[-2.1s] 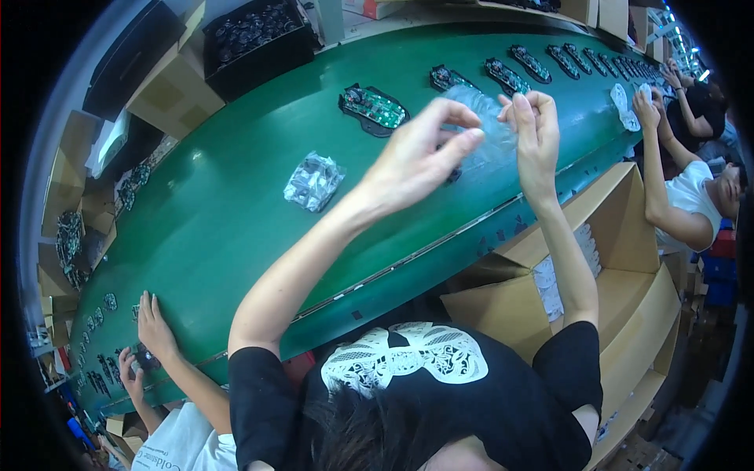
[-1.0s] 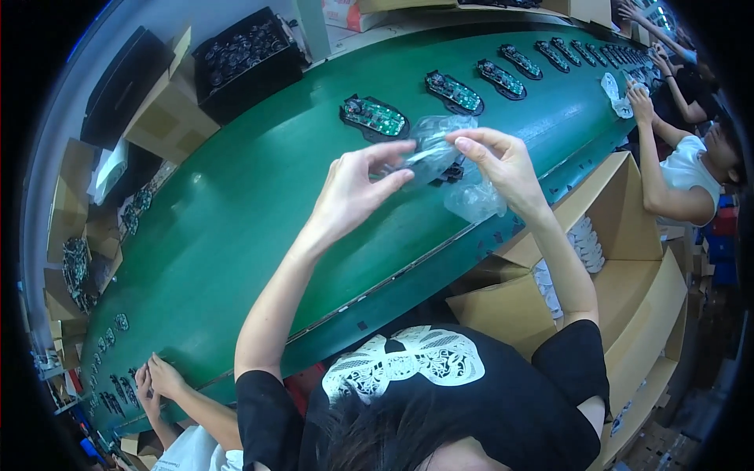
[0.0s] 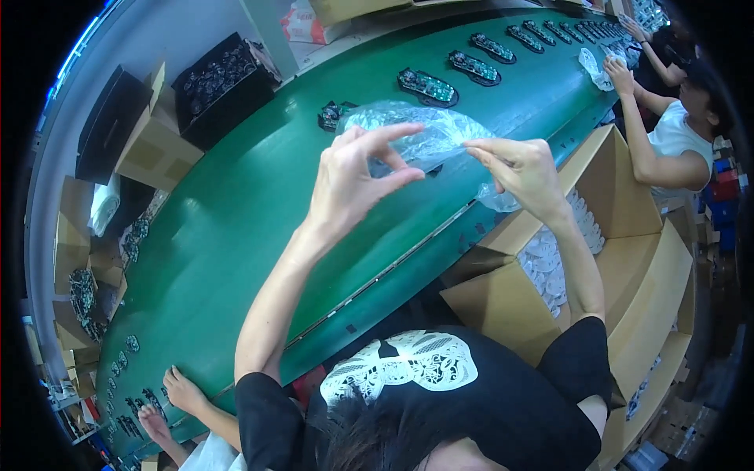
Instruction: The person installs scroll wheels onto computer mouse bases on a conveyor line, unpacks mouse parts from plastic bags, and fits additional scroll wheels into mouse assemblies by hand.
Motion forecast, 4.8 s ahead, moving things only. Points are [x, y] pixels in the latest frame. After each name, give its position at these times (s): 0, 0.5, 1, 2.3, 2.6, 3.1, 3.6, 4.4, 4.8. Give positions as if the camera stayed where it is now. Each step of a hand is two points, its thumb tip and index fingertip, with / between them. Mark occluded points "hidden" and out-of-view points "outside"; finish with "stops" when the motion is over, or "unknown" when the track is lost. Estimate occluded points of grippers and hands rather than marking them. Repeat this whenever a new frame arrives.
clear plastic bag, gathered into a wad of bags: [498, 194] [499, 202] [491, 200] [401, 163] [378, 173] [369, 157] [352, 177] [412, 214] [411, 220]
clear plastic parts bag: [412, 132] [426, 165] [422, 153] hidden hidden hidden hidden hidden hidden
clear plastic parts bag: hidden hidden hidden hidden hidden [668, 354] [461, 165] [450, 192] [445, 205]
black plastic mouse frame: [407, 180] [418, 192] hidden hidden hidden [426, 163] stops
left hand: [407, 178]/[412, 125] [403, 186]/[410, 146] [412, 130]/[404, 83] [411, 157]/[408, 157] [400, 159]/[396, 154] [393, 154]/[398, 154] [376, 194]/[368, 186] [390, 233]/[396, 199] [424, 218]/[429, 184]
right hand: [470, 158]/[463, 146] [465, 163]/[468, 165] [450, 157]/[462, 166] [607, 391]/[620, 386] [615, 384]/[627, 370] [694, 258]/[692, 250] [451, 197]/[446, 151] [431, 221]/[435, 199] [448, 166]/[445, 197]

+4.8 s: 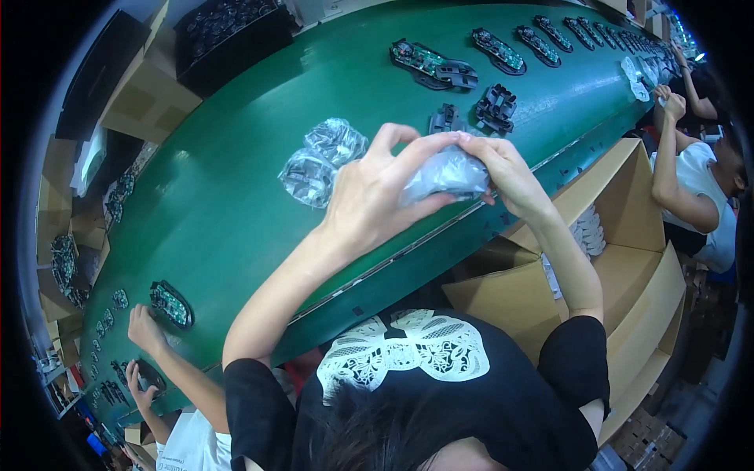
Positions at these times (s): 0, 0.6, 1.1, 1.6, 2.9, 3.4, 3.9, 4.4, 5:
clear plastic bag, gathered into a wad of bags: [415, 186] [387, 116] [389, 85] [450, 118] [432, 124] [461, 75] [378, 123] [322, 49] [386, 33]
clear plastic parts bag: [454, 174] [448, 144] [462, 128] [468, 148] [476, 128] [458, 128] [453, 124] [474, 118] [449, 107]
clear plastic parts bag: [336, 142] [336, 142] [336, 142] [336, 142] hidden hidden [352, 130] [392, 76] [428, 78]
black plastic mouse frame: [457, 174] [443, 138] [457, 111] [450, 147] stops
left hand: [428, 186]/[440, 148] [427, 138]/[421, 129] [446, 128]/[424, 62] [446, 176]/[445, 87] [409, 140]/[427, 120] [472, 114]/[454, 90] [373, 139]/[364, 115] [355, 64]/[352, 68] [428, 73]/[417, 72]
right hand: [462, 132]/[453, 165] [458, 192]/[471, 125] [479, 140]/[465, 122] [478, 151]/[473, 136] [504, 104]/[491, 97] [463, 120]/[450, 110] [476, 116]/[477, 109] [498, 87]/[505, 89] [442, 104]/[447, 71]

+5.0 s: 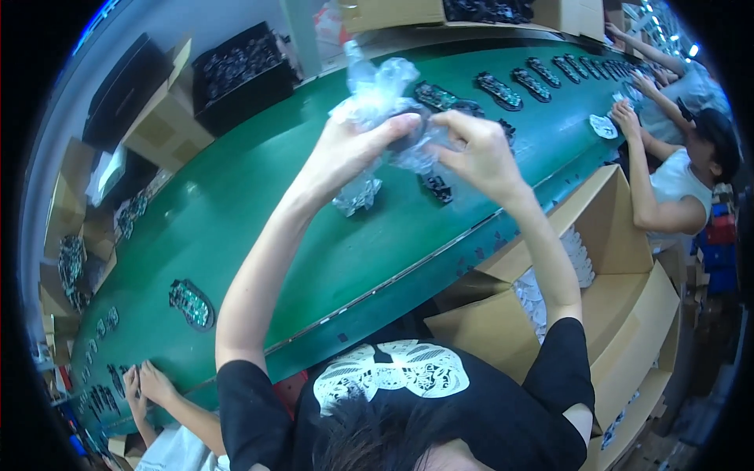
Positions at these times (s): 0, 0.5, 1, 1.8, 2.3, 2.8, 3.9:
clear plastic bag, gathered into a wad of bags: [377, 92] [410, 97] [382, 123] [438, 97] [296, 146] [259, 189] [247, 161]
clear plastic parts bag: [430, 153] [453, 186] [462, 178] hidden hidden hidden hidden
clear plastic parts bag: [406, 130] [437, 145] [440, 147] [464, 134] [269, 98] hidden hidden
black plastic mouse frame: [505, 131] [505, 131] [505, 131] [505, 131] [505, 131] [573, 121] [580, 106]
black plastic mouse frame: hidden hidden hidden hidden [473, 148] [564, 123] hidden
black plastic mouse frame: [436, 186] [436, 186] [436, 186] [436, 186] [436, 186] [570, 131] hidden
left hand: [409, 125]/[402, 124] [426, 134]/[427, 124] [385, 126]/[393, 117] [477, 152]/[463, 100] [316, 154]/[308, 135] [276, 193]/[267, 176] [266, 170]/[272, 162]
right hand: [424, 150]/[428, 122] [450, 149]/[439, 136] [469, 130]/[466, 117] [455, 83]/[453, 88] [412, 192]/[404, 163] [546, 123]/[550, 106] [455, 157]/[445, 135]

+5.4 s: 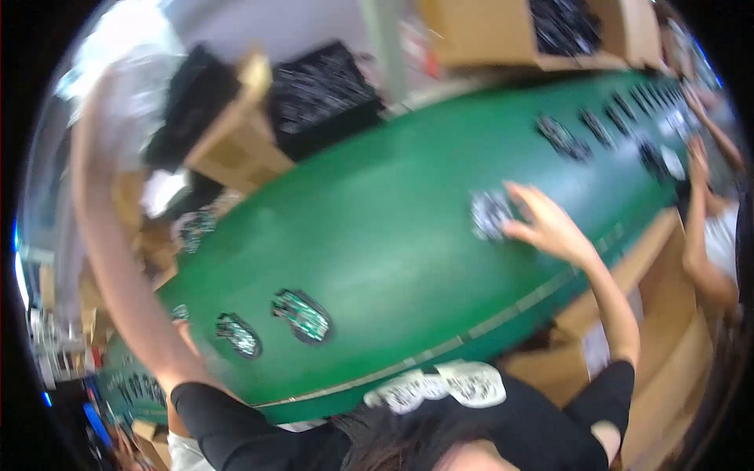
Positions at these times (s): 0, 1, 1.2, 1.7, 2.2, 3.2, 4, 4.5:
clear plastic bag, gathered into a wad of bags: [124, 59] [510, 217] [492, 171] [426, 178] [487, 181] [516, 179] [516, 169] [444, 121]
clear plastic parts bag: [494, 215] [538, 221] [532, 190] [514, 231] [499, 230] [578, 207] [541, 234] [552, 167]
black plastic mouse frame: hidden hidden [526, 175] [524, 222] [496, 212] [587, 231] stops
left hand: [120, 81]/[135, 65] [523, 238]/[504, 176] [508, 192]/[500, 180] [459, 198]/[455, 188] [491, 200]/[486, 186] [527, 198]/[518, 175] [530, 190]/[512, 173] [511, 163]/[488, 129]
right hand: [505, 228]/[507, 186] [526, 187]/[511, 186] [535, 196]/[513, 198] [523, 180]/[516, 171] [514, 226]/[519, 206] [576, 189]/[567, 162] [561, 201]/[546, 185] [565, 148]/[544, 147]

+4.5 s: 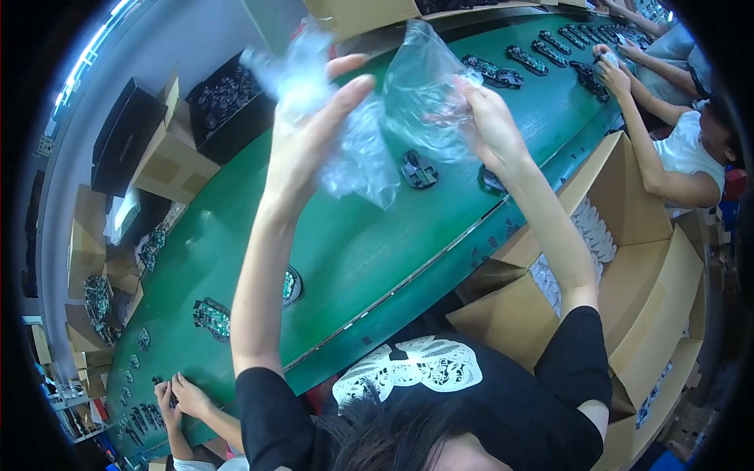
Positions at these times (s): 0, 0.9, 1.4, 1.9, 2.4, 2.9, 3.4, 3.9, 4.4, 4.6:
clear plastic bag, gathered into a wad of bags: [304, 80] [365, 147] [376, 161] [367, 134] [368, 139] [374, 139] [434, 172] [412, 197] [365, 204] [362, 203]
clear plastic parts bag: [429, 94] [344, 101] [351, 123] [370, 125] [383, 161] [379, 143] hidden hidden hidden hidden
black plastic mouse frame: [491, 180] [491, 180] [491, 180] [491, 180] [491, 180] [491, 180] [491, 180] [491, 180] [512, 155] [513, 114]
left hand: [366, 94]/[353, 77] [392, 159]/[402, 144] [402, 163]/[392, 129] [392, 159]/[387, 152] [373, 123]/[383, 121] [376, 136]/[387, 127] [422, 205]/[397, 116] [389, 196]/[406, 191] [348, 179]/[353, 183] [344, 190]/[358, 179]
right hand: [453, 80]/[433, 86] [386, 161]/[390, 104] [400, 128]/[390, 111] [372, 155]/[364, 141] [384, 190]/[389, 170] [405, 155]/[410, 144] [410, 180]/[401, 153] [424, 206]/[408, 183] [512, 175]/[514, 143] [515, 119]/[514, 116]

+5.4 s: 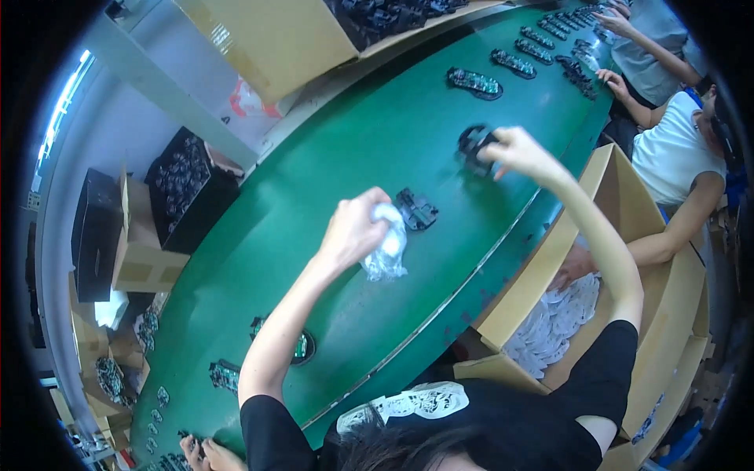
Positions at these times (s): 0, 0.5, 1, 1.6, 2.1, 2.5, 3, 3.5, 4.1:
clear plastic bag, gathered into a wad of bags: [384, 243] [365, 286] [380, 305] [368, 290] [334, 307] [414, 299] [534, 441] [566, 432] hidden
black plastic mouse frame: [477, 148] [411, 234] [426, 255] [399, 245] outside hidden hidden hidden hidden
black plastic mouse frame: [416, 210] [416, 210] [416, 210] [395, 254] [476, 3] hidden hidden hidden hidden
left hand: [387, 217]/[392, 204] [355, 257]/[354, 252] [363, 280]/[375, 267] [347, 271]/[358, 257] [306, 279]/[307, 271] [378, 263]/[380, 246] [515, 441]/[573, 409] [601, 461]/[630, 469] [637, 458]/[647, 447]
right hand: [495, 150]/[491, 150] [411, 246]/[409, 234] [408, 265]/[409, 257] [395, 261]/[396, 247] [459, 14]/outside [416, 255]/[382, 231] [536, 448]/[552, 425] [576, 430]/[579, 419] [580, 414]/[585, 409]

